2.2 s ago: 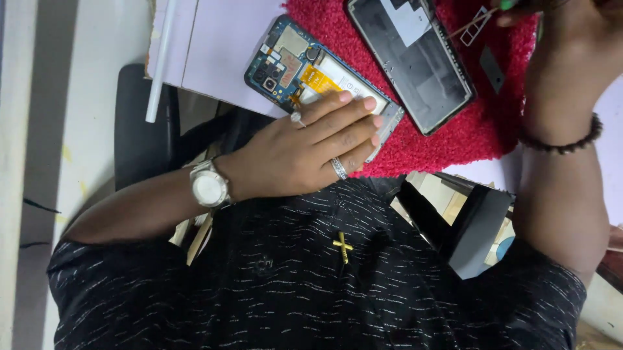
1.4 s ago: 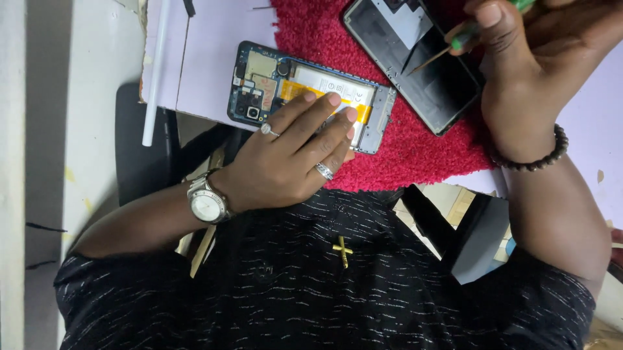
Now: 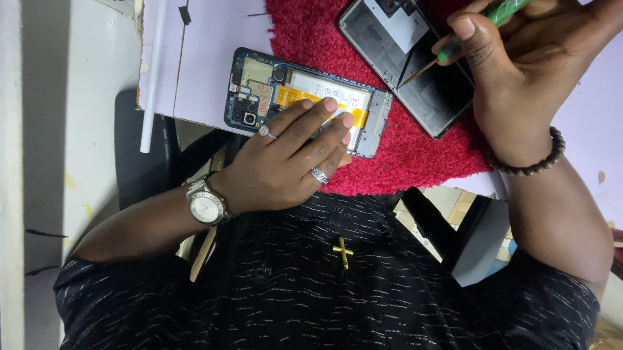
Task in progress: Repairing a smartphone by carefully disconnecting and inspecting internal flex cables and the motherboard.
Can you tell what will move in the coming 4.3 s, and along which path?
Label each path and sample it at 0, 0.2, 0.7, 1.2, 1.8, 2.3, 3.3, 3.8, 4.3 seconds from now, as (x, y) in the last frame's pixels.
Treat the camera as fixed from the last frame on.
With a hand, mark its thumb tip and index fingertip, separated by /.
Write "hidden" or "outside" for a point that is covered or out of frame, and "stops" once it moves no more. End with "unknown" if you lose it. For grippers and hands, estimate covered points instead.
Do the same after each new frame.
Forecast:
green precision screwdriver: (467, 37) (473, 39) (490, 76) (450, 105) (437, 102) (439, 101) (389, 167) (402, 169) (401, 167)
left hand: (355, 156)/(350, 138) (354, 156)/(348, 139) (351, 154)/(342, 139) (349, 153)/(346, 132) (348, 153)/(345, 136) (348, 155)/(345, 136) (345, 153)/(327, 154) (332, 142)/(328, 145) (341, 140)/(336, 139)
right hand: (460, 12)/outside (470, 14)/outside (452, 81)/(532, 55) (404, 124)/(518, 58) (393, 122)/(499, 60) (398, 119)/(504, 62) (391, 192)/(385, 164) (373, 186)/(401, 162) (377, 179)/(419, 159)

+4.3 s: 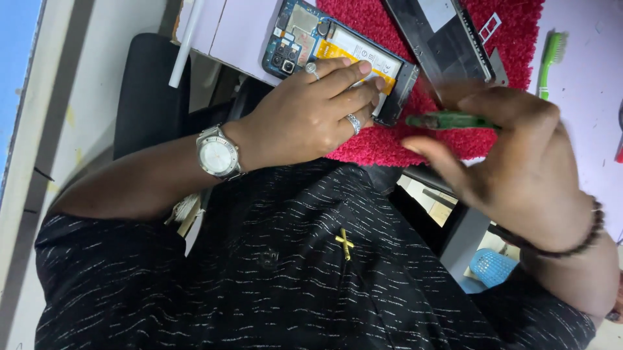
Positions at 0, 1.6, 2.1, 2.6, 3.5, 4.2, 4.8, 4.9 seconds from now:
opened smartphone with exposed battery: (339, 60) (344, 65) (345, 71) (345, 71) (345, 71) (343, 65) stops
green precision screwdriver: (443, 121) (450, 124) outside (486, 23) (489, 25) (512, 82) (496, 79) (498, 77)
left hand: (370, 111)/(364, 111) (376, 123)/(377, 105) (375, 130)/(377, 113) (374, 125)/(377, 110) (374, 125)/(376, 111) (377, 118)/(377, 107) stops
right hand: (410, 141)/(471, 103) (414, 137)/(422, 116) outside outside outside (501, 71)/(578, 44) (479, 68)/(554, 39) (479, 70)/(557, 37)

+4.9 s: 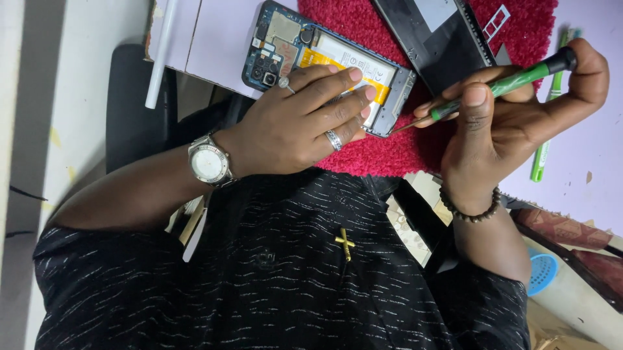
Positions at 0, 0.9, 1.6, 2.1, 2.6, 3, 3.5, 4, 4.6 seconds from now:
green precision screwdriver: (496, 89) (445, 156) (448, 158) (449, 153) (452, 149) (459, 140) (454, 153) (460, 145) (455, 150)
right hand: (477, 79)/(565, 48) (426, 148)/(508, 137) (438, 164)/(466, 142) (422, 157)/(452, 90) (403, 155)/(500, 134) (443, 157)/(477, 132) (403, 167)/(455, 184) (422, 152)/(437, 148) (418, 163)/(473, 152)

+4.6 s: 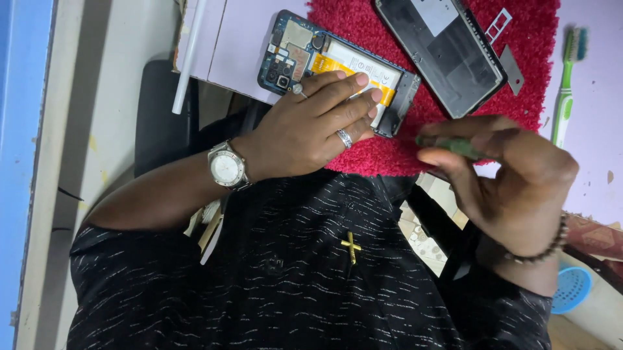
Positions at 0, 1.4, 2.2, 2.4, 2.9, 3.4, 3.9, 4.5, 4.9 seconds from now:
green precision screwdriver: (455, 146) (582, 48) (569, 55) (571, 78) (535, 82) (532, 82) (491, 94) (475, 95) (476, 95)
right hand: (420, 160)/(471, 146) (560, 35)/outside (548, 45)/outside (549, 73)/outside (514, 76)/(583, 66) (507, 78)/(579, 69) (472, 112)/(544, 93) (447, 101)/(498, 80) (450, 127)/(467, 108)

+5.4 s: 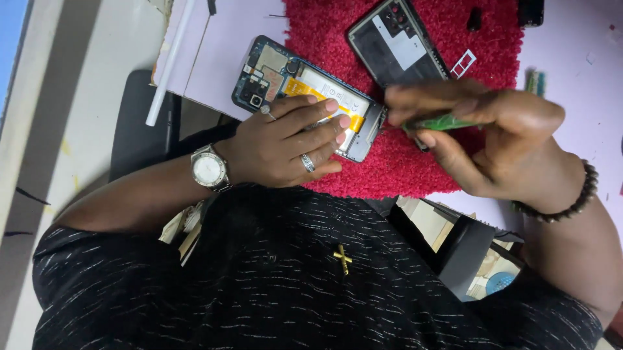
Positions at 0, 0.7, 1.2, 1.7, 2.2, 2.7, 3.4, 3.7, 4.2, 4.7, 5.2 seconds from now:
green precision screwdriver: (440, 122) (433, 132) (494, 86) (485, 37) (473, 31) (479, 39) (452, 106) (438, 111) (436, 111) (428, 142) (364, 137)
right hand: (425, 135)/(469, 118) (415, 150)/(448, 128) (459, 99)/(561, 42) (470, 20)/(537, 7) (460, 20)/outside (462, 34)/(555, 3) (398, 108)/(514, 88) (391, 101)/(502, 93) (391, 102)/(502, 93) (457, 151)/(414, 125) (374, 165)/(378, 146)

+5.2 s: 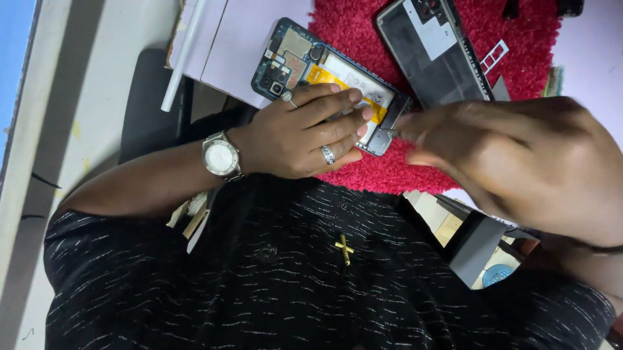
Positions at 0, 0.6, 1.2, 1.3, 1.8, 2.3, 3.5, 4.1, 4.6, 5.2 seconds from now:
green precision screwdriver: (401, 133) (413, 131) (409, 128) (404, 129) (403, 130) (452, 108) (542, 30) (545, 79) (505, 93) (501, 91)
right hand: (410, 163)/(417, 144) (408, 159)/(436, 129) (410, 171)/(423, 123) (466, 142)/(407, 124) (401, 161)/(428, 148) (411, 131)/(413, 95) (500, 20)/outside (502, 92)/(587, 55) (449, 99)/(582, 53) (445, 98)/(573, 43)

